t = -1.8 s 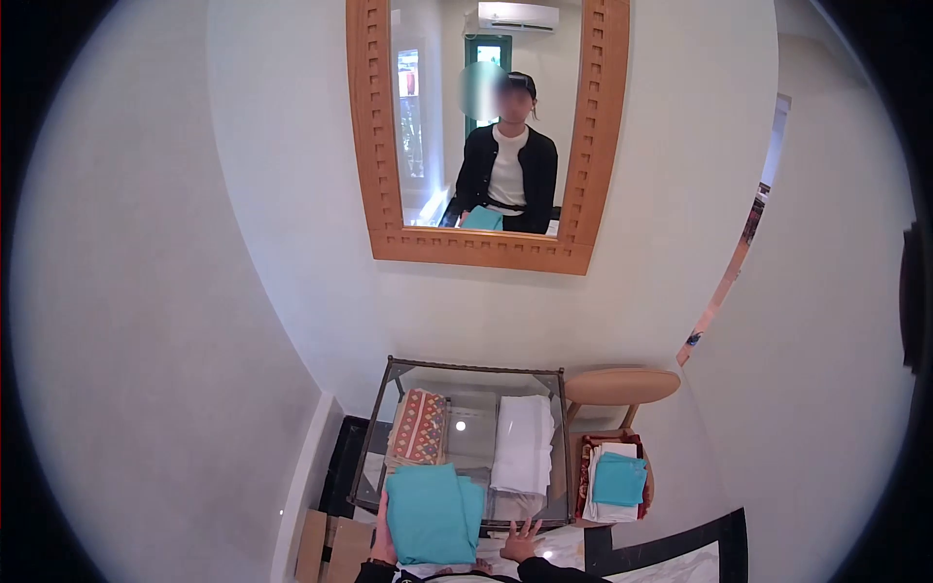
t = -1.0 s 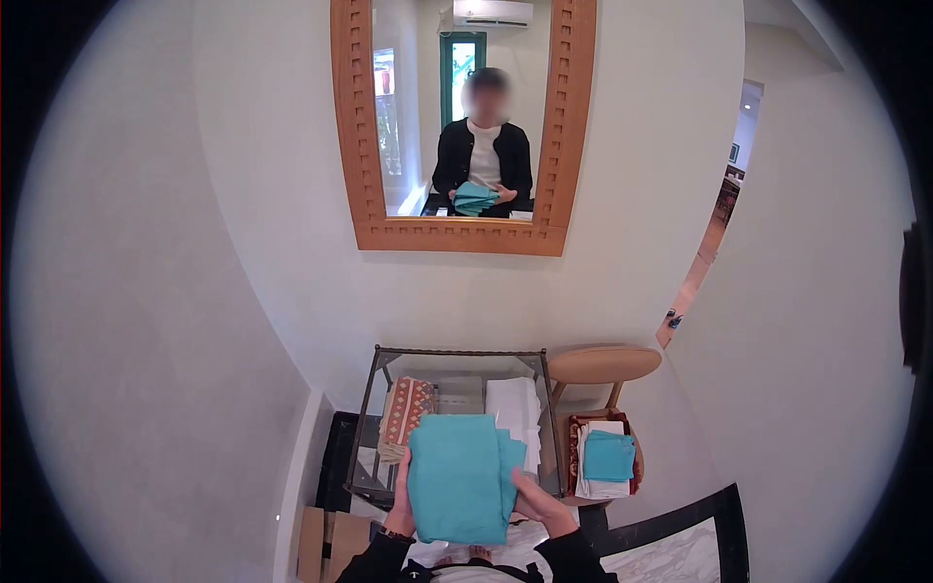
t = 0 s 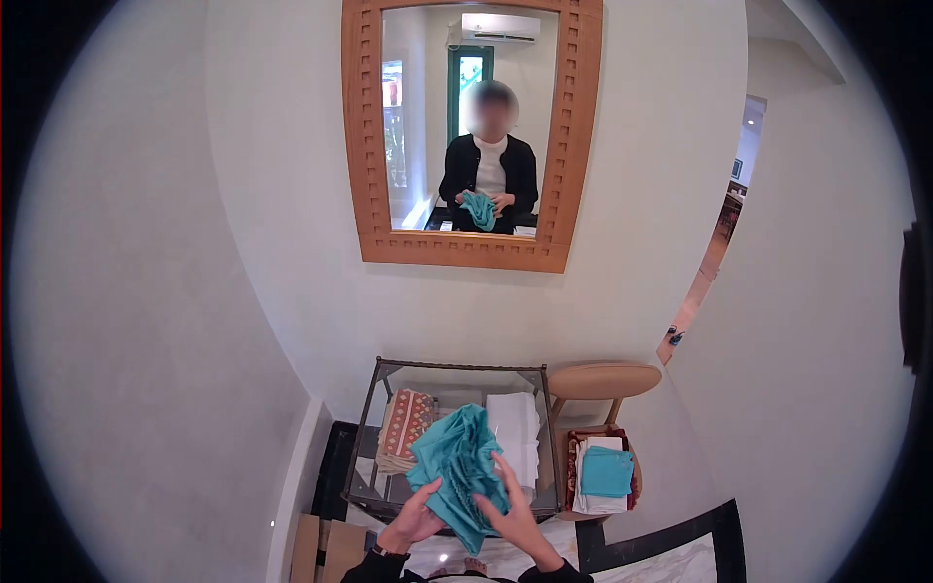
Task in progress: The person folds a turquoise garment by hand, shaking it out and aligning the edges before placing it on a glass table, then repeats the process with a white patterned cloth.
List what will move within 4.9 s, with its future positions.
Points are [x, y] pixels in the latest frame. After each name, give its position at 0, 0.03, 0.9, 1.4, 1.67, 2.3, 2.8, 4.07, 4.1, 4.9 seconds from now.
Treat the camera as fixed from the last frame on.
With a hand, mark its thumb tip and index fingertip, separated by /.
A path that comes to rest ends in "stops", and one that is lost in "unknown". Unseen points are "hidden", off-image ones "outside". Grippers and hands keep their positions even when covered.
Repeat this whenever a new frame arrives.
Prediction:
turquoise garment with elastic band: [461, 472] [461, 471] [459, 463] [469, 463] [483, 468] [487, 470] [482, 468] [382, 535] [380, 537] outside
left hand: [437, 480]/[462, 472] [434, 478]/[457, 469] [396, 445]/[414, 444] [411, 438]/[408, 428] [488, 485]/[485, 470] [425, 461]/[430, 446] [373, 456]/[377, 435] [115, 510]/[110, 487] [110, 509]/[104, 485] unknown
right hand: [477, 497]/[497, 455] [486, 492]/[504, 451] [517, 471]/[521, 458] [517, 470]/[517, 465] [504, 479]/[504, 477] [556, 467]/[563, 469] [611, 440]/[605, 439] [481, 573]/[466, 558] [472, 581]/[454, 566] outside

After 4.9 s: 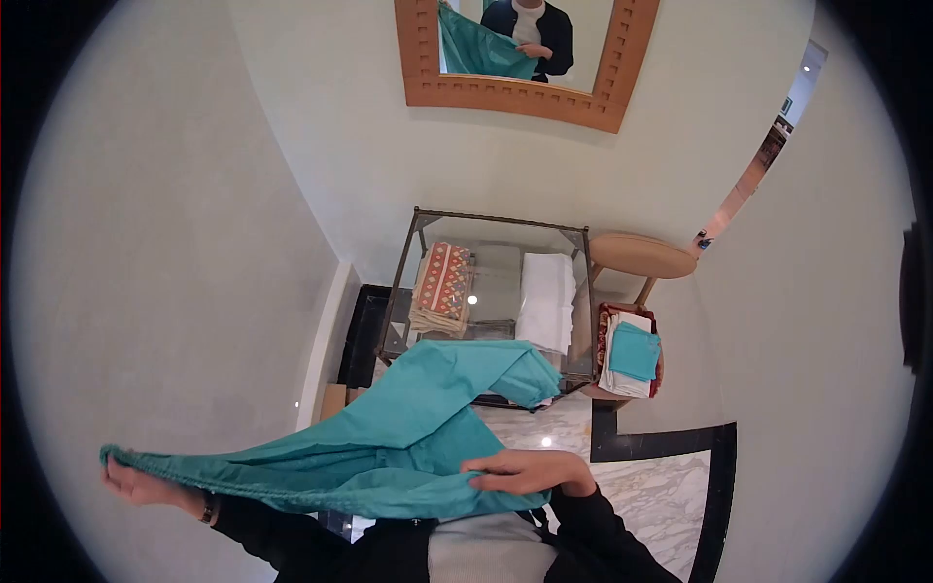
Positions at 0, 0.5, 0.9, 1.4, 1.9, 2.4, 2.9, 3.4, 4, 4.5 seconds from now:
turquoise garment with elastic band: [408, 445] [481, 461] [497, 441] [502, 435] [490, 502] [503, 458] [511, 431] [547, 425] [575, 379] [568, 439]
left hand: [115, 458]/[106, 452] [249, 433]/[242, 410] [158, 284]/[156, 273] [184, 296]/[188, 288] [148, 365]/[156, 347] [218, 343]/[205, 329] [253, 379]/[225, 361] [253, 469]/[279, 482] [515, 495]/[540, 498] [582, 418]/[574, 395]
right hand: [473, 487]/[459, 479] [687, 375]/[682, 356] [774, 316]/[767, 297] [758, 290]/[753, 283] [758, 397]/[758, 384] [742, 364]/[745, 359] [727, 330]/[737, 324] [731, 273]/[726, 266] [640, 266]/[628, 252] [603, 405]/[594, 380]

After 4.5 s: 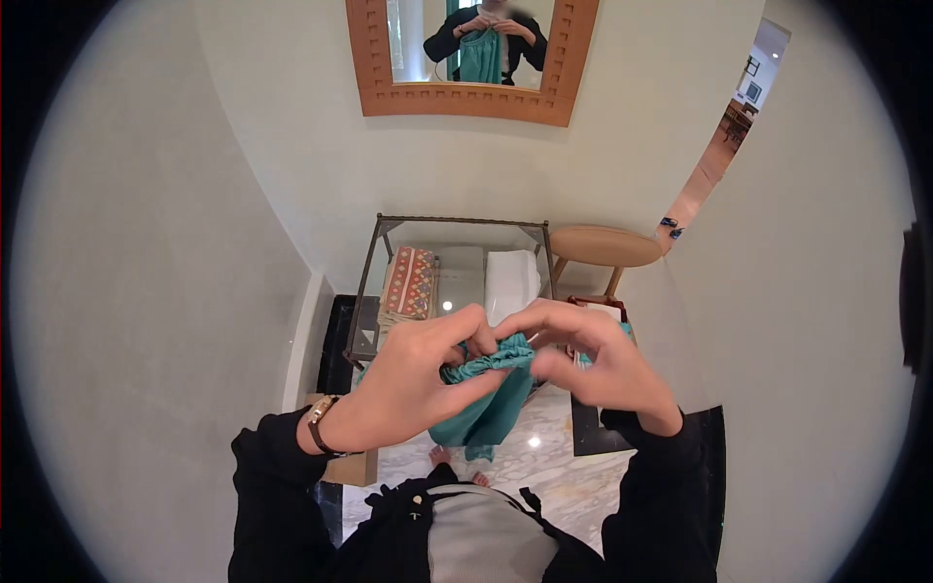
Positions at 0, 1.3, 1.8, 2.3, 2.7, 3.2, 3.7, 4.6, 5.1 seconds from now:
turquoise garment with elastic band: [484, 396] [484, 368] [465, 360] [471, 387] [468, 374] [446, 368] [443, 377] [423, 332] [260, 274]
left hand: [498, 375]/[486, 351] [369, 384]/[353, 351] [323, 328]/[306, 310] [352, 446]/[338, 412] [328, 341]/[324, 321] [288, 299]/[326, 286] [449, 323]/[454, 280] [416, 227]/[427, 187] unknown
right hand: [517, 361]/[506, 337] [641, 296]/[643, 278] [604, 280]/[600, 258] [585, 290]/[579, 274] [599, 289]/[594, 270] [520, 312]/[509, 262] [457, 309]/[456, 269] [454, 391]/[451, 362] [441, 444]/[438, 424]

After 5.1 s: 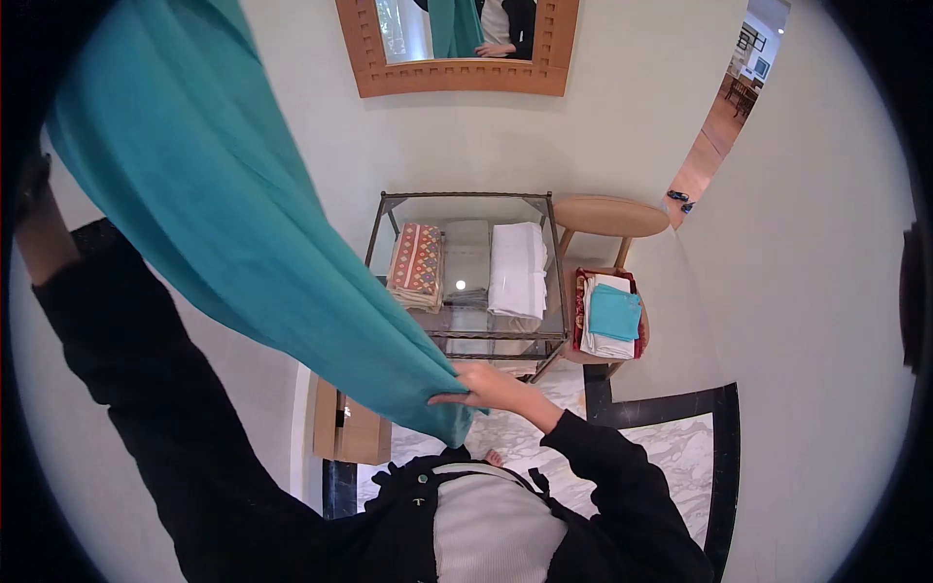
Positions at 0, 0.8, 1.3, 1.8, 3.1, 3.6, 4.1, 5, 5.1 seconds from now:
turquoise garment with elastic band: [241, 219] [239, 294] [330, 293] [377, 287] [399, 288] [417, 295] [483, 310] [515, 269] [480, 261]
right hand: [438, 408]/[436, 388] [527, 408]/[529, 401] [667, 339]/[663, 331] [744, 291]/[737, 284] [427, 201]/[422, 196] [439, 262]/[433, 222] [536, 257]/[480, 224] [709, 215]/[699, 207] [693, 239]/[687, 239]

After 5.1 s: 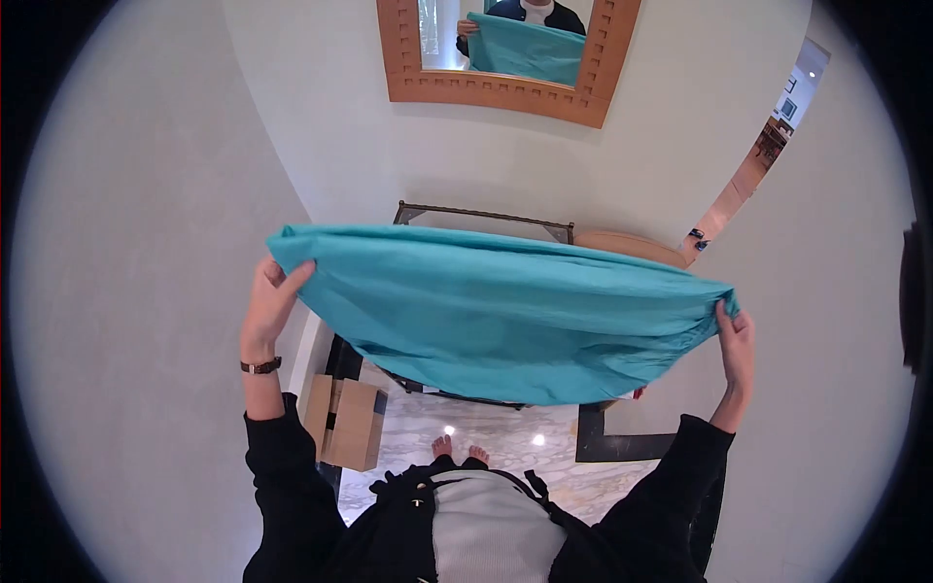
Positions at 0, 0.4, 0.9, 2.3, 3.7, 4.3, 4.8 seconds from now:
turquoise garment with elastic band: [503, 313] [499, 304] [492, 372] [532, 332] [478, 267] [482, 239] [482, 270]
left hand: [308, 265]/[313, 251] [329, 232]/[326, 224] [481, 298]/[488, 278] [378, 317]/[375, 304] [335, 206]/[335, 204] [297, 181]/[307, 180] [384, 212]/[384, 207]
right hand: [718, 306]/[711, 304] [689, 279]/[683, 267] [517, 315]/[509, 269] [635, 271]/[638, 251] [650, 240]/[645, 220] [672, 213]/[670, 193] [595, 222]/[597, 205]

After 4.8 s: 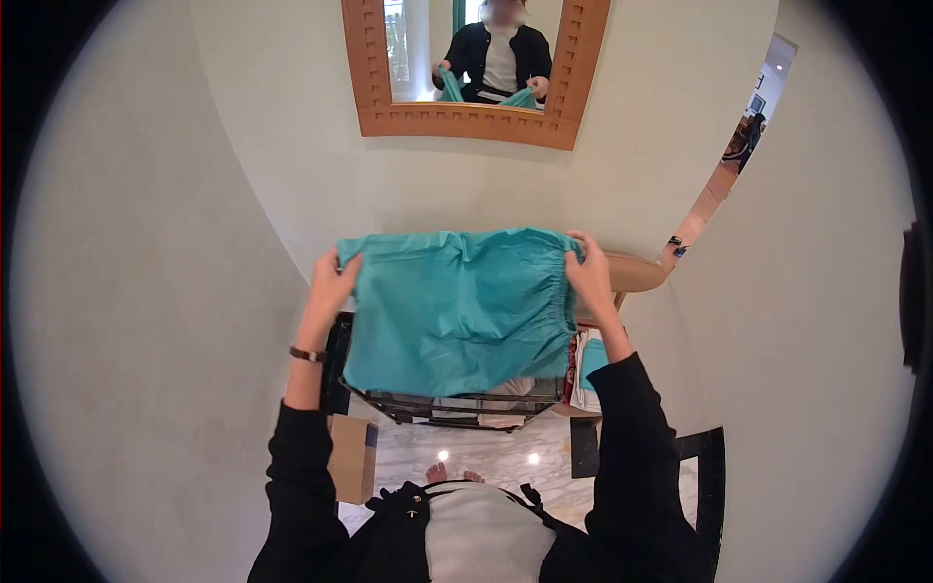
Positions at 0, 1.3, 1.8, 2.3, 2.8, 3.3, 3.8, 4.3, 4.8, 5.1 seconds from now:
turquoise garment with elastic band: [459, 309] [491, 358] [464, 315] [464, 310] [472, 306] [465, 367] [466, 360] [468, 349] stops
left hand: [358, 257]/[358, 251] [428, 359]/[431, 322] [396, 276]/[382, 266] [405, 229]/[388, 228] [408, 352]/[410, 350] [414, 425]/[423, 415] [408, 407]/[412, 389] [413, 376]/[411, 362] [412, 363]/[412, 365] [414, 355]/[407, 350]
right hand: [570, 251]/[571, 233] [522, 314]/[506, 288] [574, 299]/[568, 265] [554, 251]/[552, 225] [552, 354]/[531, 339] [525, 433]/[513, 423] [518, 429]/[512, 410] [522, 402]/[519, 380] [515, 371]/[511, 373] [512, 365]/[521, 360]

